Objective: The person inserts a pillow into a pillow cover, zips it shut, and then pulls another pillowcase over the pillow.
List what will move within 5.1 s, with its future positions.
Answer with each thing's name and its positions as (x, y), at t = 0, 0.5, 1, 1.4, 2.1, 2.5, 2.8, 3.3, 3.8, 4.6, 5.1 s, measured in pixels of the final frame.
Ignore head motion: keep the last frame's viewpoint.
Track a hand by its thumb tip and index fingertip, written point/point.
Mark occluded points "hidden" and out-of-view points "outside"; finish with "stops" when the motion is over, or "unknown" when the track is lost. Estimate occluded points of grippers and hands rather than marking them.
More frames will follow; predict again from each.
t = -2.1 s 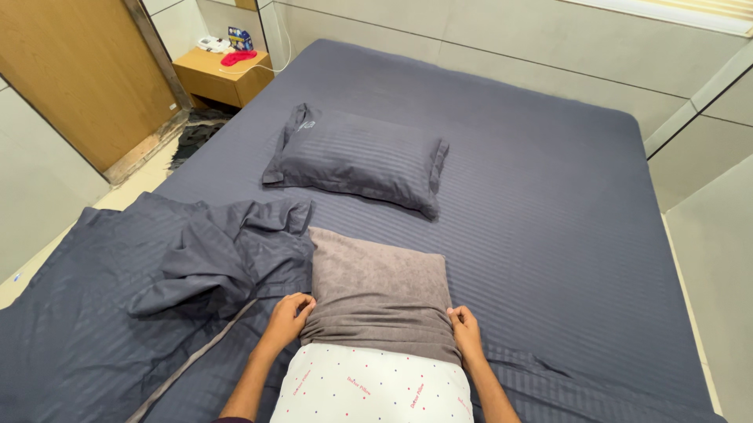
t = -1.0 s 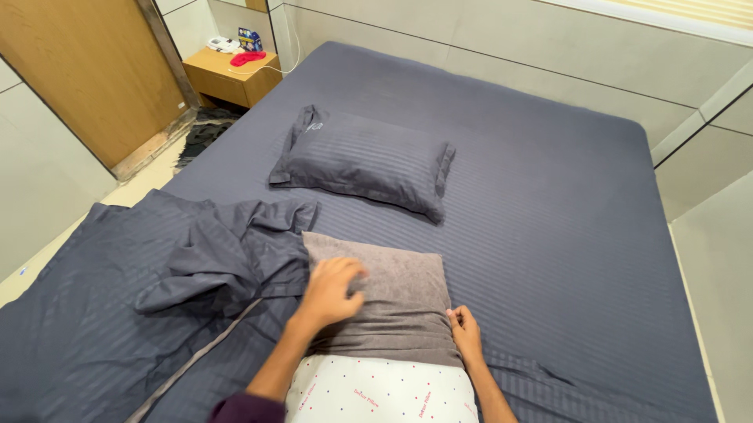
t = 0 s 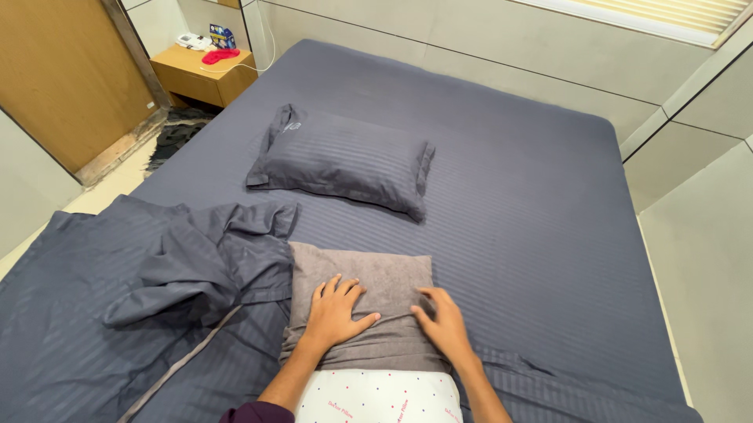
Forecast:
left hand: (378, 319)/(362, 289) (330, 296)/(318, 279) (312, 317)/(306, 319) (305, 332)/(304, 324) (306, 334)/(305, 334) (342, 318)/(336, 316) (334, 320)/(329, 320) (298, 308)/(300, 321) (295, 320)/(296, 332) (302, 321)/(299, 311) (304, 333)/(306, 322)
right hand: (417, 308)/(424, 292) (397, 314)/(400, 314) (396, 314)/(404, 314) (397, 312)/(404, 314) (397, 314)/(404, 314) (399, 317)/(407, 324) (414, 323)/(416, 317) (443, 319)/(440, 328) stops

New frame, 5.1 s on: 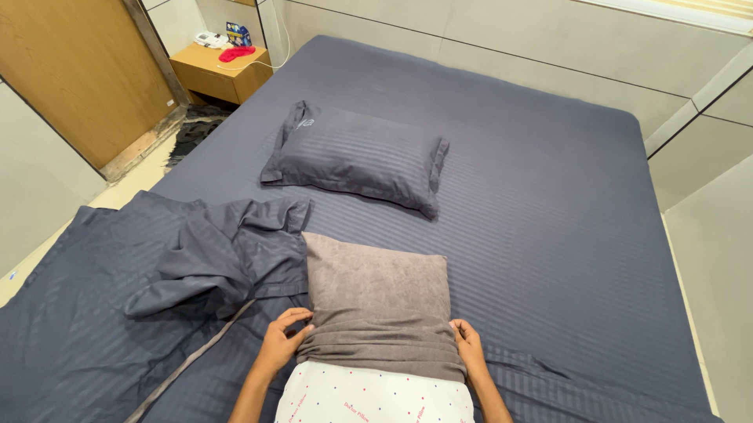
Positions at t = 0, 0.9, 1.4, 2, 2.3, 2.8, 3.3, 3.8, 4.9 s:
taupe zippered pillow cover: (379, 308) (373, 313) (374, 309) (340, 277) (305, 281) (292, 265) (321, 197) (358, 254) (356, 277)
white dotted pillow: (374, 396) (374, 401) (387, 399) (357, 377) (279, 399) (254, 394) (290, 357) (381, 348) (379, 365)
left hand: (312, 330)/(314, 318) (301, 332)/(301, 332) (413, 336)/(403, 286) (414, 312)/(370, 252) (314, 321)/(298, 254) (264, 289)/(261, 235) (265, 232)/(257, 188) (304, 278)/(305, 283) (320, 294)/(317, 292)
right hand: (452, 322)/(445, 327) (451, 324)/(443, 329) (449, 323)/(443, 331) (399, 281)/(393, 281) (347, 299)/(342, 286) (344, 298)/(332, 294) (400, 268)/(412, 221) (415, 273)/(417, 244) (407, 286)/(414, 294)

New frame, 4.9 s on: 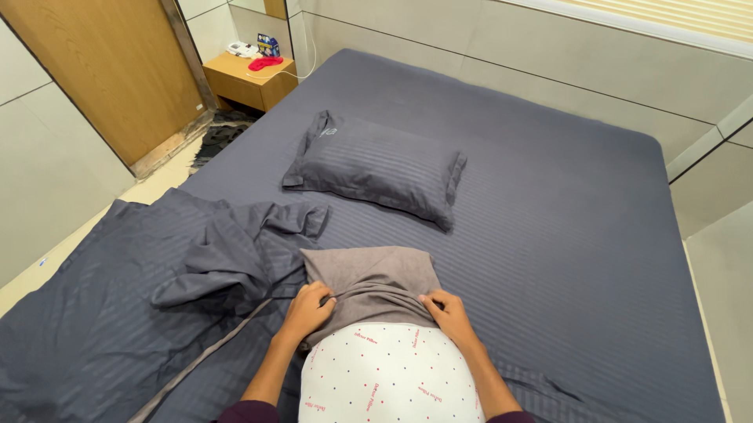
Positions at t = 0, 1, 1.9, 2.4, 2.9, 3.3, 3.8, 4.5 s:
taupe zippered pillow cover: (369, 286) (381, 290) (382, 296) (388, 304) (381, 308) (377, 311) (372, 331) (376, 333)
white dotted pillow: (388, 374) (391, 380) (393, 394) (392, 401) (390, 408) (376, 408) (399, 422) outside
left hand: (333, 300)/(331, 298) (356, 307)/(347, 289) (369, 341)/(364, 302) (340, 339)/(349, 318) (331, 350)/(344, 319) (293, 368)/(303, 328) outside/(311, 407) (327, 343)/(318, 317)
right hand: (420, 297)/(426, 305) (442, 324)/(453, 313) (447, 352)/(456, 345) (475, 388)/(478, 364) (416, 341)/(414, 308) (365, 313)/(370, 300) (358, 324)/(367, 300) (419, 324)/(422, 310)

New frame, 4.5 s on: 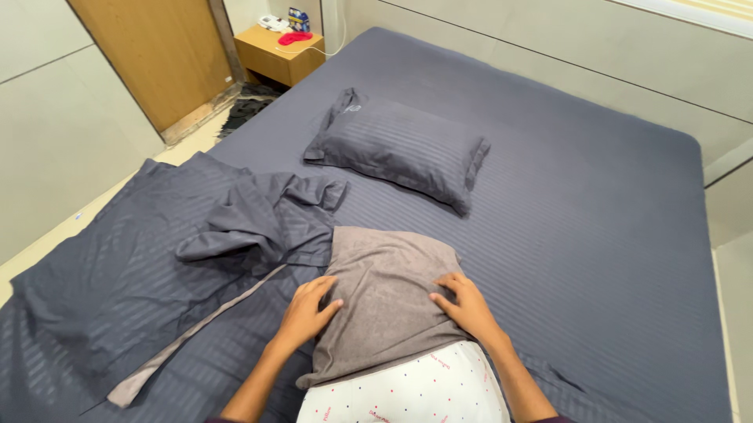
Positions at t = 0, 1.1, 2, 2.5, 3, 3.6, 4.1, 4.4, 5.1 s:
taupe zippered pillow cover: (388, 300) (405, 254) (409, 258) (413, 263) (416, 279) (409, 286) (415, 292) (407, 288) (402, 290)
white dotted pillow: (409, 390) (412, 335) (415, 345) (425, 357) (412, 368) (383, 363) (357, 355) (351, 345) (329, 359)
left hand: (341, 302)/(335, 278) (347, 276)/(348, 262) (425, 274)/(418, 252) (447, 303)/(440, 259) (440, 304)/(431, 259) (439, 302)/(429, 254) (366, 344)/(384, 291) (340, 320)/(344, 292) (303, 347)/(311, 324)
right hand: (431, 296)/(435, 284) (470, 281)/(472, 280) (474, 322)/(485, 316) (478, 351)/(489, 336) (473, 388)/(485, 376) (453, 405)/(455, 397) (463, 325)/(469, 324) (459, 331)/(467, 332) (374, 276)/(381, 259)

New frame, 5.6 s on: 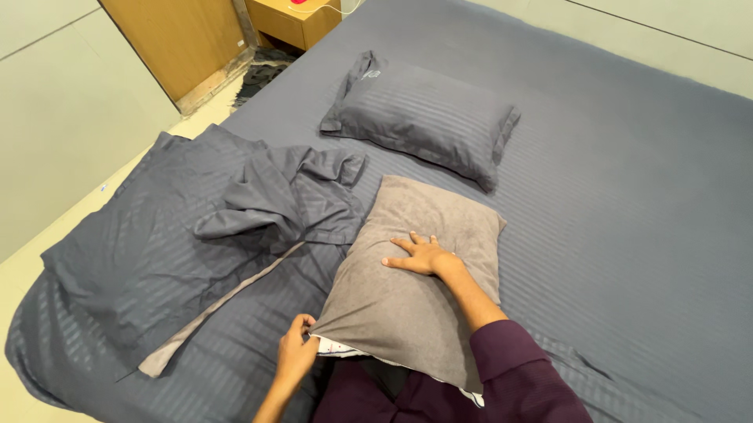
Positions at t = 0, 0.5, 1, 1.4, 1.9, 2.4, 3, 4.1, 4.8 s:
taupe zippered pillow cover: (414, 280) (412, 283) (428, 283) (420, 273) (452, 193) (463, 131) (437, 231) stops
white dotted pillow: (338, 348) (332, 352) (376, 355) (409, 357) (458, 164) hidden hidden hidden hidden
left hand: (317, 336)/(317, 327) (313, 336)/(309, 315) (343, 347)/(352, 337) (317, 324)/(316, 307) (339, 130)/(344, 121) (376, 26)/(379, 21) (347, 284)/(346, 279) (341, 287)/(346, 294) (350, 288)/(353, 290)
right hand: (385, 265)/(393, 240) (390, 268)/(398, 237) (435, 380)/(438, 352) (508, 368)/(518, 358) (588, 171)/(582, 173) (595, 72)/(602, 69) (509, 310)/(514, 310) (344, 297)/(347, 300) (351, 292)/(352, 296)

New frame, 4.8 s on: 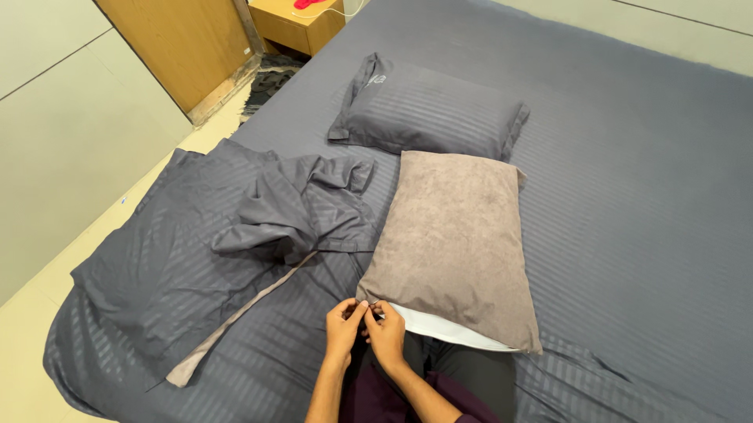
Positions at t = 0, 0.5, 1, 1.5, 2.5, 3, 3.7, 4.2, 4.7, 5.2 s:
taupe zippered pillow cover: (453, 247) (453, 246) (449, 244) (444, 243) (444, 248) (444, 244) (449, 244) (445, 242) (445, 240) (440, 275)
left hand: (364, 302)/(367, 304) (361, 301)/(364, 308) (363, 299)/(362, 304) (361, 297)/(359, 307) (368, 298)/(370, 317) (400, 303)/(396, 322) (450, 334)/(453, 324) (430, 328)/(436, 320) (402, 311)/(409, 291) (402, 362)/(403, 352)
right hand: (365, 307)/(366, 310) (360, 310)/(366, 309) (365, 310)/(362, 310) (372, 312)/(374, 314) (409, 323)/(413, 326) (425, 329)/(428, 334) (453, 339)/(456, 342) (513, 360)/(515, 366) (476, 339)/(477, 321) (488, 385)/(495, 379)

